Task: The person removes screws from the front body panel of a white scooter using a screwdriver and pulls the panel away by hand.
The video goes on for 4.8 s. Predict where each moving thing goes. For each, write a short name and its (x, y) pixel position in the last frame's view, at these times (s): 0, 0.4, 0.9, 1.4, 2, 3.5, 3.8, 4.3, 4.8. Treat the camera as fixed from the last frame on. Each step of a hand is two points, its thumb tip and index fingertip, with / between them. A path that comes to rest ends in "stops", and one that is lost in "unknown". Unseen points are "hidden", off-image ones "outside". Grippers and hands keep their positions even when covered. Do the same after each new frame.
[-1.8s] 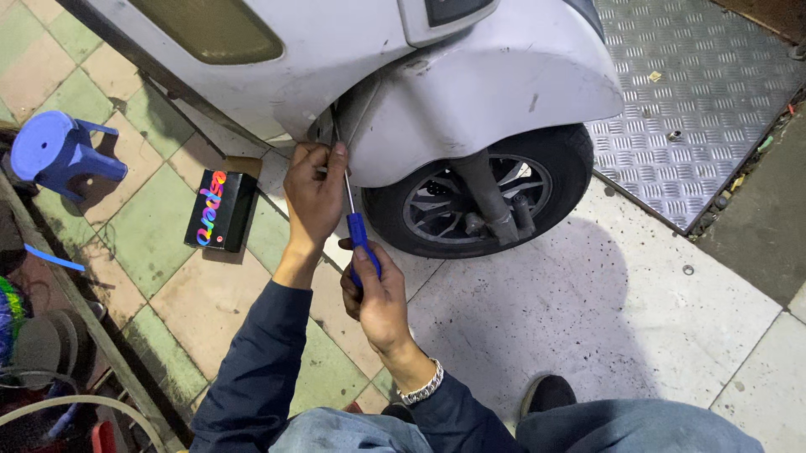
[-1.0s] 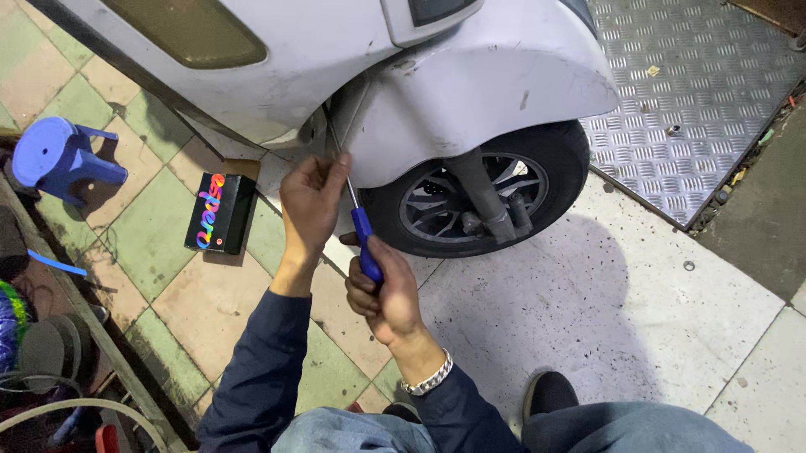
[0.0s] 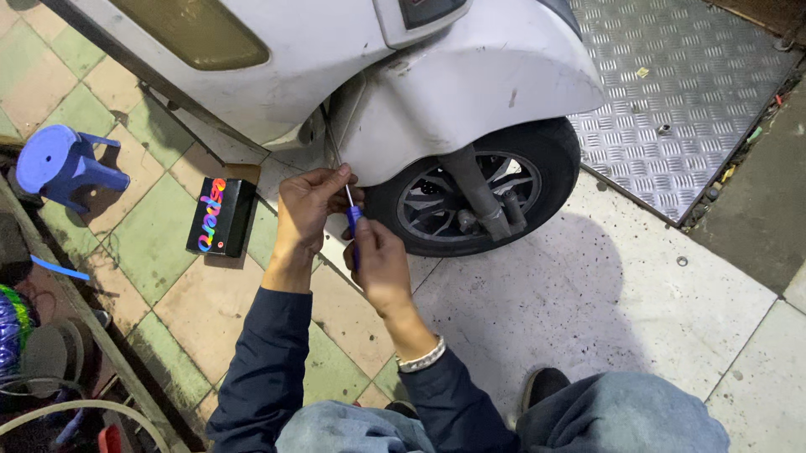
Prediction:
blue-handled screwdriver: (350, 201) (349, 203) (338, 208) (334, 207) (343, 202) (388, 228) (402, 301) (377, 284) (379, 259)
left hand: (351, 164)/(354, 178) (355, 169)/(346, 178) (347, 171)/(339, 178) (343, 179)/(333, 179) (350, 95)/(349, 113) (361, 77)/(365, 73) (321, 139)/(329, 134) (241, 107)/(242, 108) (256, 161)/(258, 179)
right hand: (362, 220)/(345, 232) (355, 211)/(339, 217) (342, 198)/(332, 213) (324, 202)/(328, 208) (334, 196)/(345, 204) (385, 240)/(396, 246) (395, 303)/(402, 310) (382, 310)/(372, 289) (380, 280)/(384, 267)

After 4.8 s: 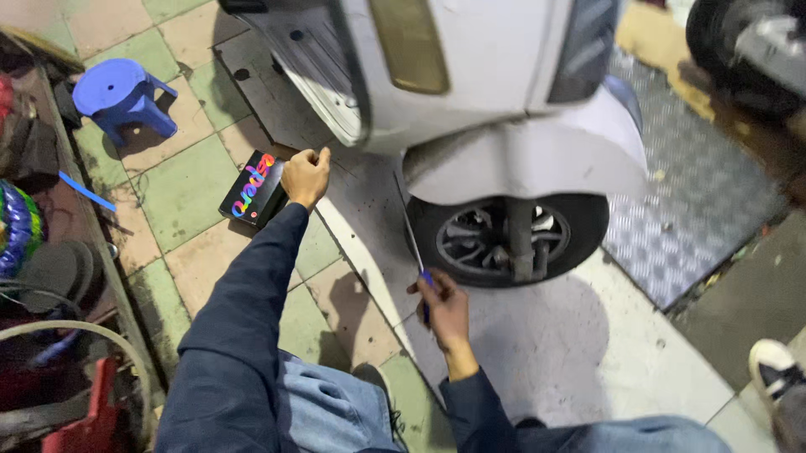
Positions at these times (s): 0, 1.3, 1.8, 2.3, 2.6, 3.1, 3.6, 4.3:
blue-handled screwdriver: (422, 266) (448, 238) (461, 230) (459, 230) (458, 229) (461, 231) (461, 229) (457, 237)
left hand: (331, 151)/(325, 167) (399, 183)/(401, 173) (395, 175)/(398, 174) (390, 158)/(379, 132) (387, 166)/(377, 136) (392, 164)/(381, 134) (393, 164)/(379, 138) (393, 163)/(343, 148)
right hand: (420, 283)/(421, 273) (461, 243)/(443, 248) (478, 246)/(466, 243) (472, 234)/(466, 232) (463, 242)/(460, 230) (466, 239)/(458, 231) (477, 239)/(465, 236) (463, 247)/(461, 251)

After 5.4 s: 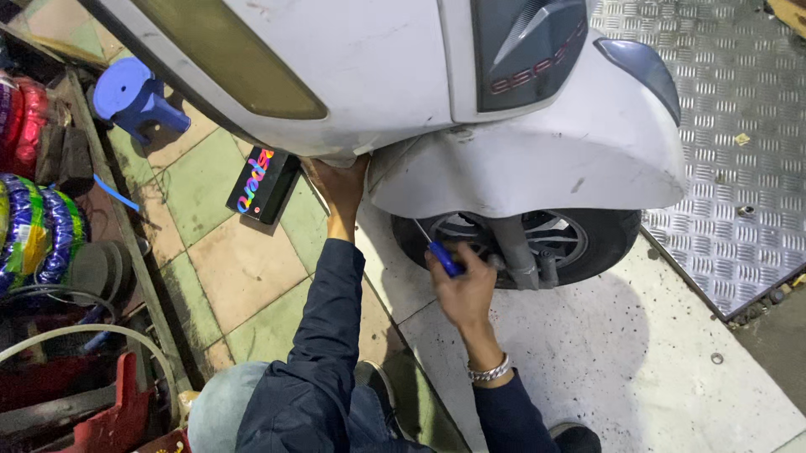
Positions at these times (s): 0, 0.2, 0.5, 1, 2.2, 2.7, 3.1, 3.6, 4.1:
blue-handled screwdriver: (429, 242) (430, 242) (429, 237) (438, 228) (443, 233) (440, 243) (441, 246) (435, 244) (440, 255)
left hand: (370, 145)/(304, 132) (370, 145)/(306, 130) (368, 133)/(307, 123) (363, 137)/(306, 125) (361, 144)/(303, 138) (352, 154)/(350, 151) (347, 154)/(353, 150) (337, 153)/(344, 151) (343, 155)/(345, 148)
right hand: (429, 255)/(438, 249) (436, 257)/(436, 244) (446, 237)/(448, 253) (454, 224)/(469, 246) (445, 234)/(437, 226) (446, 253)/(440, 237) (441, 254)/(439, 240) (433, 256)/(432, 240) (440, 271)/(441, 255)

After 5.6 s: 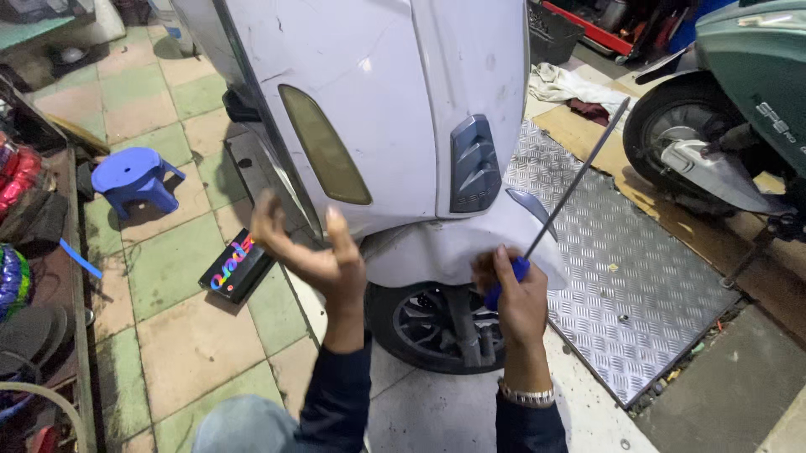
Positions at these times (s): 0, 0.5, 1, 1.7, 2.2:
blue-handled screwdriver: (538, 239) (536, 196) (529, 198) (549, 312) (505, 319)
long white scooter panel with grey grille: (463, 107) (449, 84) (466, 40) (360, 270) (169, 242)
right hand: (500, 248)/(486, 261) (513, 197)/(498, 180) (501, 200)/(487, 196) (510, 326)/(507, 287) (479, 346)/(465, 310)

